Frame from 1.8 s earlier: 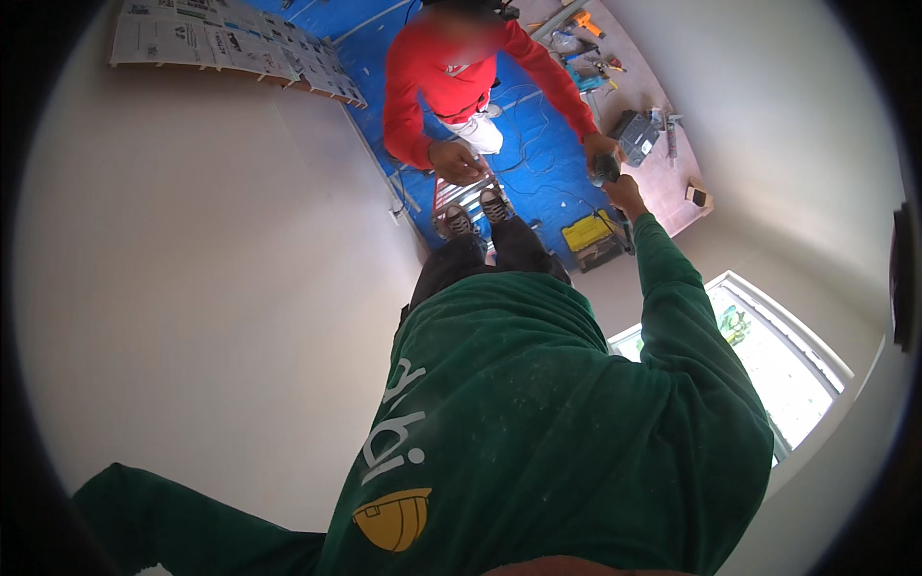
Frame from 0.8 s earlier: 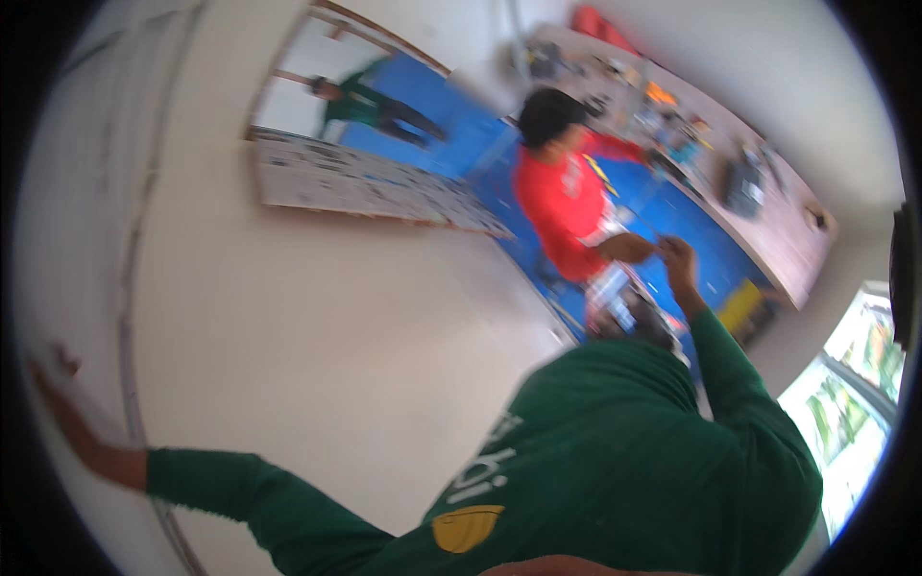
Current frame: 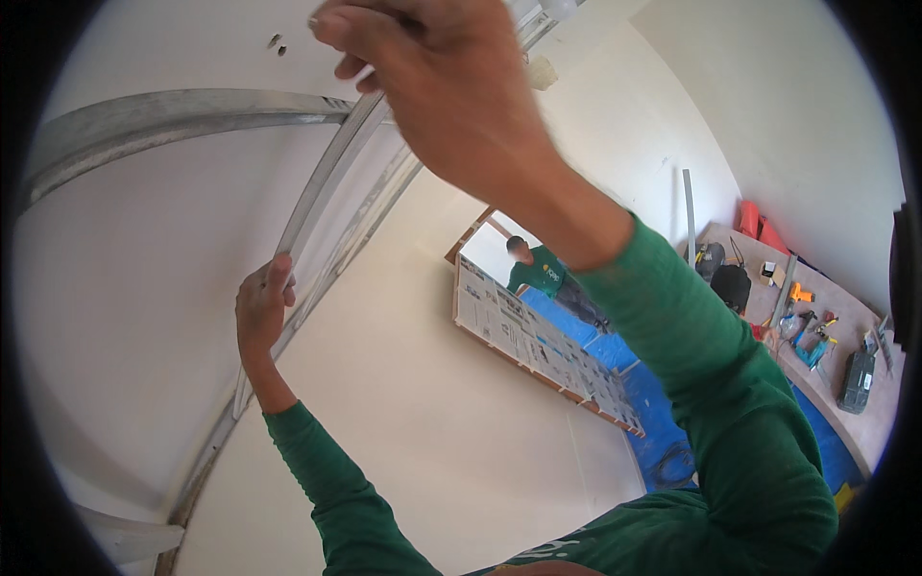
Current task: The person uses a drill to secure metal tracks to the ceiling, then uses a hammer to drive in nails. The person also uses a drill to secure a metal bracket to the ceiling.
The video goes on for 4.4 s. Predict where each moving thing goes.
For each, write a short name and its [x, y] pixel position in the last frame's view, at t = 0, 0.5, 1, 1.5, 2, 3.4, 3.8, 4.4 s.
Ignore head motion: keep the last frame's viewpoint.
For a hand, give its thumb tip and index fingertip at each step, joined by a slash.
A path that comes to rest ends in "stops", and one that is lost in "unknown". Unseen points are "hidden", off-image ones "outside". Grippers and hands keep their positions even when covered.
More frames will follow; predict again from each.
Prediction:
claw hammer: hidden hidden hidden hidden hidden [716, 379] [746, 362] [634, 87]
small wall plug: [313, 23] [281, 45] [275, 41] [279, 45] [283, 49] hidden hidden [269, 40]
right hand: [357, 17]/[350, 40] [311, 39]/[318, 49] [300, 39]/[306, 45] [284, 41]/[299, 42] [304, 37]/[302, 44] [711, 420]/[712, 427] [736, 392]/[733, 371] [682, 109]/[679, 67]

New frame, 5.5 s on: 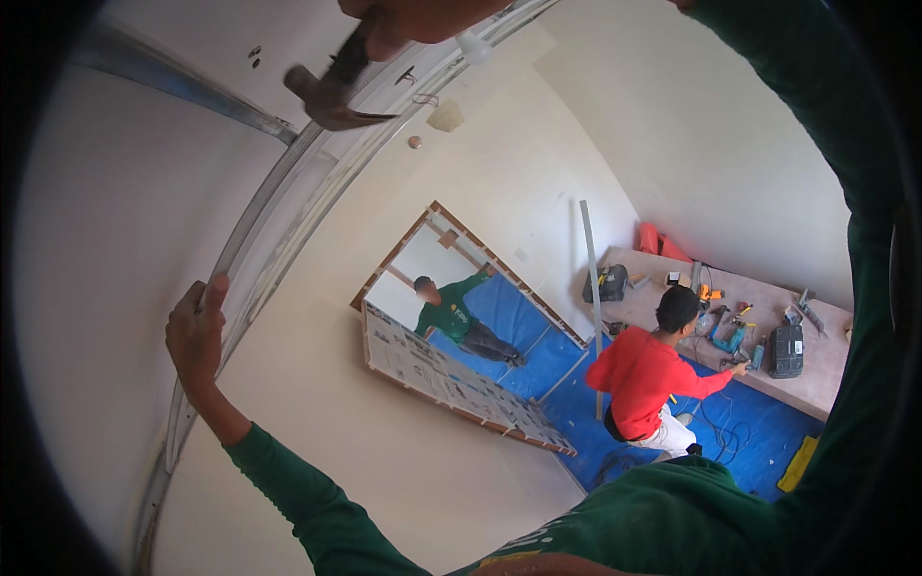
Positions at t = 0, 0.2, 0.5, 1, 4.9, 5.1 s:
claw hammer: [346, 69] [319, 50] [329, 62] [313, 58] [715, 401] [710, 397]
left hand: [219, 274]/[215, 309] [219, 275]/[215, 309] [221, 271]/[217, 311] [220, 268]/[216, 306] [649, 475]/[644, 449] [649, 469]/[634, 466]
right hand: [409, 22]/[440, 2] [395, 10]/outside [409, 8]/outside [397, 13]/[432, 6] [715, 425]/[718, 426] [709, 417]/[713, 422]

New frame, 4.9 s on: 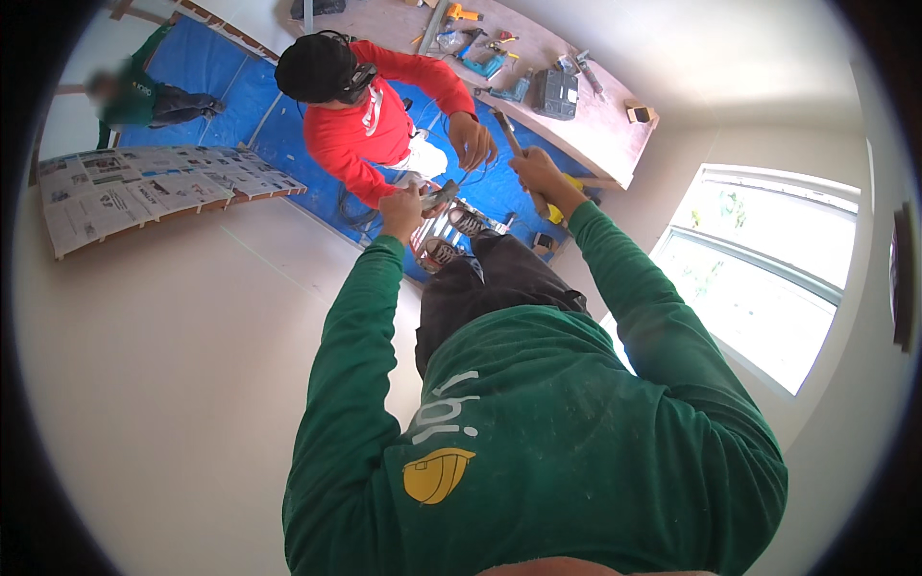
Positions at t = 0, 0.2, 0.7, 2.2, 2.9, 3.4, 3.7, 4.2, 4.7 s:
claw hammer: [513, 143] [510, 139] [512, 139] [490, 136] [533, 57] [533, 57] hidden hidden hidden
L-shaped metal bracket: [438, 197] [420, 201] [427, 145] [392, 168] [362, 161] [361, 176] [336, 190] [348, 202] [342, 195]
small screw: hidden hidden hidden hidden [419, 176] [414, 135] [389, 146] [323, 158] hidden
left hand: [429, 224]/[412, 190] [428, 218]/[403, 212] [454, 140]/[462, 147] [437, 192]/[433, 190] [424, 181]/[419, 182] [329, 181]/[364, 151] [303, 189]/[340, 159] [309, 169]/[345, 137] [300, 169]/[335, 135]
right hand: [510, 168]/[512, 169] [504, 160]/[509, 165] [506, 155]/[511, 158] [480, 155]/[485, 156] [432, 186]/[431, 178] [426, 141]/[409, 135] [403, 158]/[388, 157] [336, 172]/[343, 164] [324, 168]/[333, 165]

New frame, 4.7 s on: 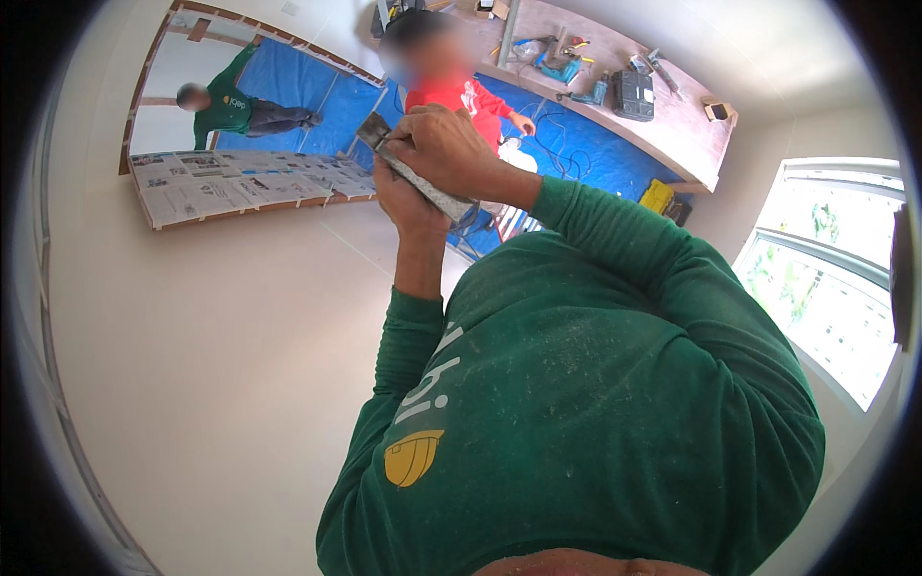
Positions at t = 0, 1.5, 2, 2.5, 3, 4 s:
orange cordless drill: [518, 18] [518, 18] [518, 18] [518, 18] [518, 18] [440, 153]
L-shaped metal bracket: [415, 173] [384, 133] [399, 166] [417, 189] [428, 190] [438, 252]
left hand: [380, 151]/[407, 124] [422, 147]/[392, 131] [433, 177]/[402, 142] [447, 204]/[420, 176] [454, 202]/[428, 178] [384, 242]/[416, 214]
right hand: [396, 147]/[406, 147] [404, 131]/[400, 126] [417, 161]/[414, 160] [430, 199]/[426, 189] [439, 190]/[439, 177] [451, 197]/[458, 158]

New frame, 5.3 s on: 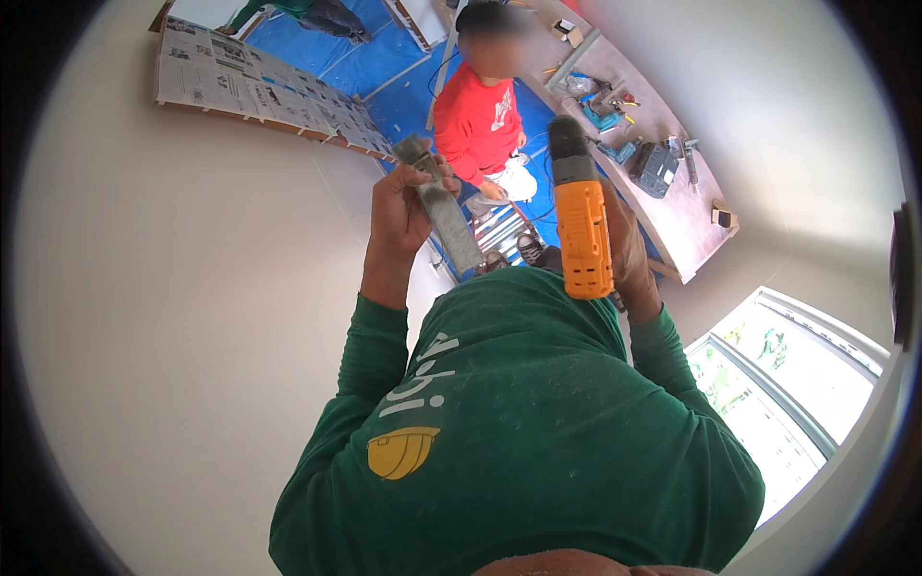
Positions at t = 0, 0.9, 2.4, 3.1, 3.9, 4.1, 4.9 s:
orange cordless drill: [581, 216] [538, 264] [529, 232] [527, 240] [529, 243] stops
L-shaped metal bracket: [442, 209] [466, 200] [481, 135] [453, 126] [462, 132] [462, 134] [452, 123]
small screw: hidden [466, 162] hidden [453, 122] [462, 125] [461, 126] [449, 117]
left hand: [417, 162]/[434, 142] [427, 136]/[466, 139] [437, 99]/[455, 87] [375, 68]/[445, 70] [383, 76]/[452, 80] [381, 80]/[450, 83] [375, 80]/[447, 87]
right hand: [560, 240]/[570, 184] [539, 267]/[537, 220] [551, 216]/[554, 196] [549, 221]/[555, 201] [547, 226]/[552, 204] stops

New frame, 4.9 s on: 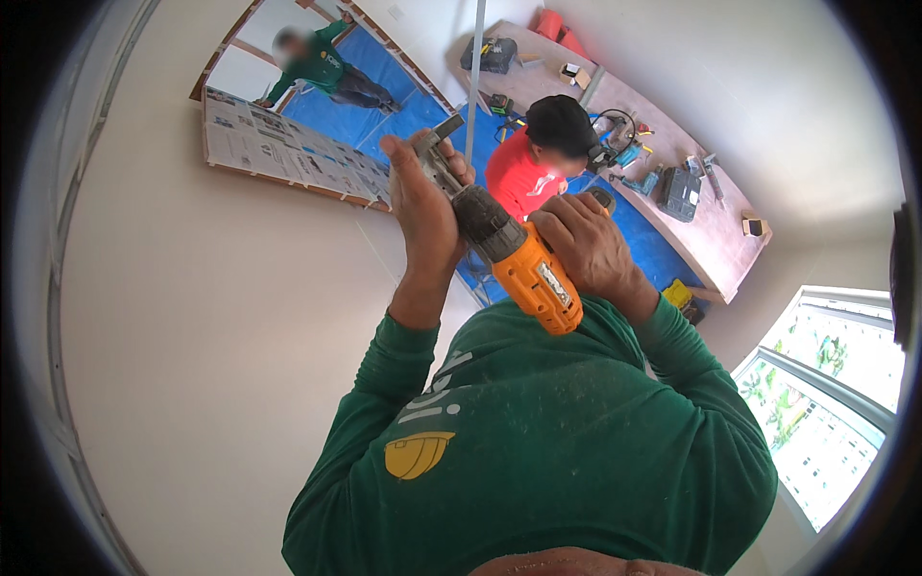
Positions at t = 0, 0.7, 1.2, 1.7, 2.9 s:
orange cordless drill: [524, 265] [523, 268] [523, 270] [516, 273] [487, 82]
L-shaped metal bracket: [439, 164] [441, 165] [446, 166] [445, 172] outside
left hand: [375, 138]/[435, 138] [375, 142]/[436, 142] [388, 134]/[439, 137] [386, 136]/[430, 140] outside
right hand: [536, 241]/[539, 224] [534, 247]/[537, 230] [538, 250]/[539, 230] [535, 257]/[538, 237] [533, 38]/[553, 15]

